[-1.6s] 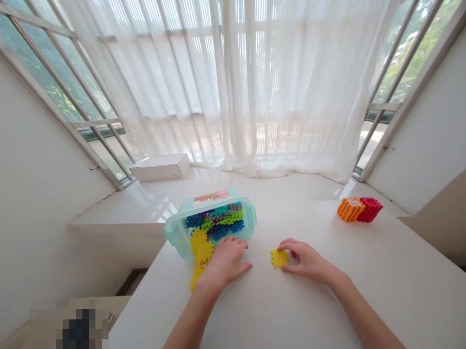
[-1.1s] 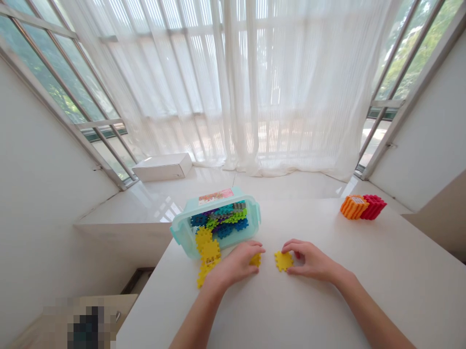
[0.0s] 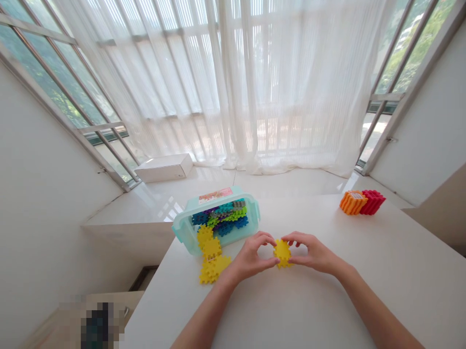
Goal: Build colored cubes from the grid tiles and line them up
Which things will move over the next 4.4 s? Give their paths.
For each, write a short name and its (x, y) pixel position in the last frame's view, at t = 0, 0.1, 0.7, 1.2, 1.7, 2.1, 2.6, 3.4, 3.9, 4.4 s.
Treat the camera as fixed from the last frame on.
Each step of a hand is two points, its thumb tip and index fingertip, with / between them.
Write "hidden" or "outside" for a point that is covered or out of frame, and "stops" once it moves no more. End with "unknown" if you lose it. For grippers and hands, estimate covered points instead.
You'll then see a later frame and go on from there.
yellow grid tile: (224, 264) (224, 264) (224, 264) (224, 264) (224, 264) (225, 264) (276, 244) (286, 255) stops
left hand: (279, 262)/(278, 248) (280, 266)/(279, 253) (282, 271)/(280, 261) (283, 270)/(281, 261) (265, 262)/(264, 248) (222, 276)/(230, 261) (278, 256)/(278, 238) (287, 269)/(285, 255) stops
right hand: (289, 261)/(280, 242) (292, 263)/(281, 245) (292, 268)/(283, 253) (291, 266)/(286, 255) (292, 270)/(282, 241) (292, 270)/(282, 241) (289, 264)/(280, 236) (295, 263)/(286, 249) stops

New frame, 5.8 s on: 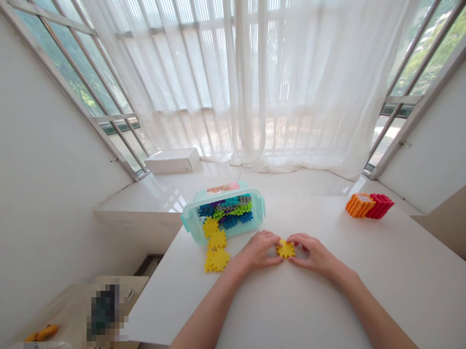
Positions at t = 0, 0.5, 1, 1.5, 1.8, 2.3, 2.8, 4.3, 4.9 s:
yellow grid tile: (221, 259) (221, 259) (223, 259) (248, 248) (279, 237) (285, 243) (285, 249) stops
left hand: (282, 259)/(282, 250) (283, 265)/(284, 241) (227, 262)/(224, 255) (249, 255)/(252, 237) (279, 247)/(283, 224) (283, 256)/(283, 238) (284, 260)/(285, 245) (284, 260)/(284, 249) (283, 262)/(285, 243)
right hand: (293, 259)/(286, 245) (293, 261)/(286, 238) (294, 246)/(289, 234) (294, 244)/(289, 239) (293, 237)/(288, 234) (292, 241)/(290, 233) (294, 254)/(287, 243) (293, 258)/(287, 249) (294, 260)/(286, 237)

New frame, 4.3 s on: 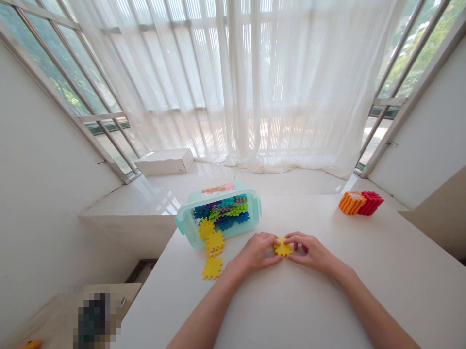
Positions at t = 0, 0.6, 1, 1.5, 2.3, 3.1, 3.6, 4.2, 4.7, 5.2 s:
yellow grid tile: (213, 269) (213, 269) (227, 266) (245, 262) (284, 239) (283, 245) stops
left hand: (281, 259)/(281, 248) (280, 261)/(282, 242) (236, 265)/(233, 254) (244, 267)/(241, 254) (282, 251)/(282, 239) (281, 259)/(278, 249) (281, 257)/(280, 244) (280, 259)/(279, 248) (281, 260)/(281, 245) (281, 260)/(281, 245)
right hand: (290, 256)/(284, 247) (290, 258)/(283, 236) (291, 248)/(288, 222) (293, 241)/(289, 227) (292, 234)/(285, 232) (290, 256)/(283, 245) stops

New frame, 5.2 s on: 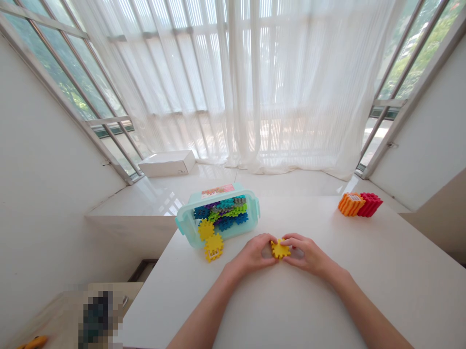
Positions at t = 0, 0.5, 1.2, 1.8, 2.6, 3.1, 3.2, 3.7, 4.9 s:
yellow grid tile: hidden hidden hidden (220, 244) (285, 237) (279, 241) (279, 242) (279, 246) (280, 248)
left hand: (279, 261)/(280, 246) (278, 259)/(278, 249) (278, 263)/(277, 243) (222, 244)/(220, 243) (282, 248)/(283, 228) (278, 252)/(277, 238) (279, 254)/(278, 239) (277, 262)/(276, 241) (278, 260)/(279, 247)
right hand: (287, 258)/(280, 248) (286, 258)/(279, 247) (286, 261)/(282, 241) (289, 246)/(285, 232) (290, 235)/(290, 245) (287, 248)/(282, 235) (287, 249)/(282, 237) (287, 257)/(281, 244) (287, 257)/(283, 248)

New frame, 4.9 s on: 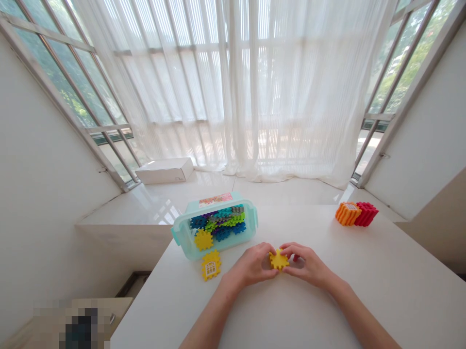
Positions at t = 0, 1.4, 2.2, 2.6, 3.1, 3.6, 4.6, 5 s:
yellow grid tile with white sticker: (211, 267) (211, 267) (217, 272) (274, 247) (278, 247) (280, 249) (280, 253) (281, 255)
left hand: (277, 272)/(277, 258) (277, 271)/(279, 253) (221, 272)/(219, 258) (275, 255)/(275, 235) (282, 257)/(277, 237) (279, 260)/(279, 244) (279, 271)/(280, 259) (280, 270)/(280, 258)
right hand: (286, 269)/(281, 259) (288, 267)/(282, 252) (289, 261)/(286, 236) (288, 262)/(283, 241) (288, 255)/(282, 247) (289, 258)/(285, 248) (288, 264)/(284, 256) (289, 265)/(285, 258)

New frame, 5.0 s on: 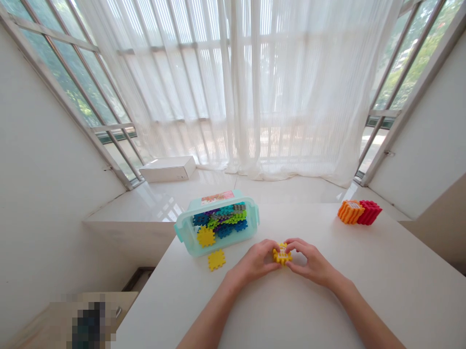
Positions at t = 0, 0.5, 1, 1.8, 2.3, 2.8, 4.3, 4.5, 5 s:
yellow grid tile: (217, 260) (217, 260) (217, 260) (217, 260) (217, 260) (217, 260) (233, 264) (252, 254) (282, 245)
left hand: (281, 267)/(281, 256) (284, 266)/(281, 259) (282, 267)/(282, 259) (280, 267)/(282, 257) (280, 268)/(283, 255) (280, 269)/(283, 254) (233, 270)/(232, 259) (252, 264)/(249, 245) (281, 260)/(280, 237)
right hand: (290, 263)/(286, 255) (289, 263)/(285, 257) (290, 263)/(285, 257) (290, 266)/(283, 254) (290, 267)/(284, 252) (290, 267)/(283, 251) (292, 250)/(287, 243) (293, 248)/(288, 245) (292, 244)/(292, 246)

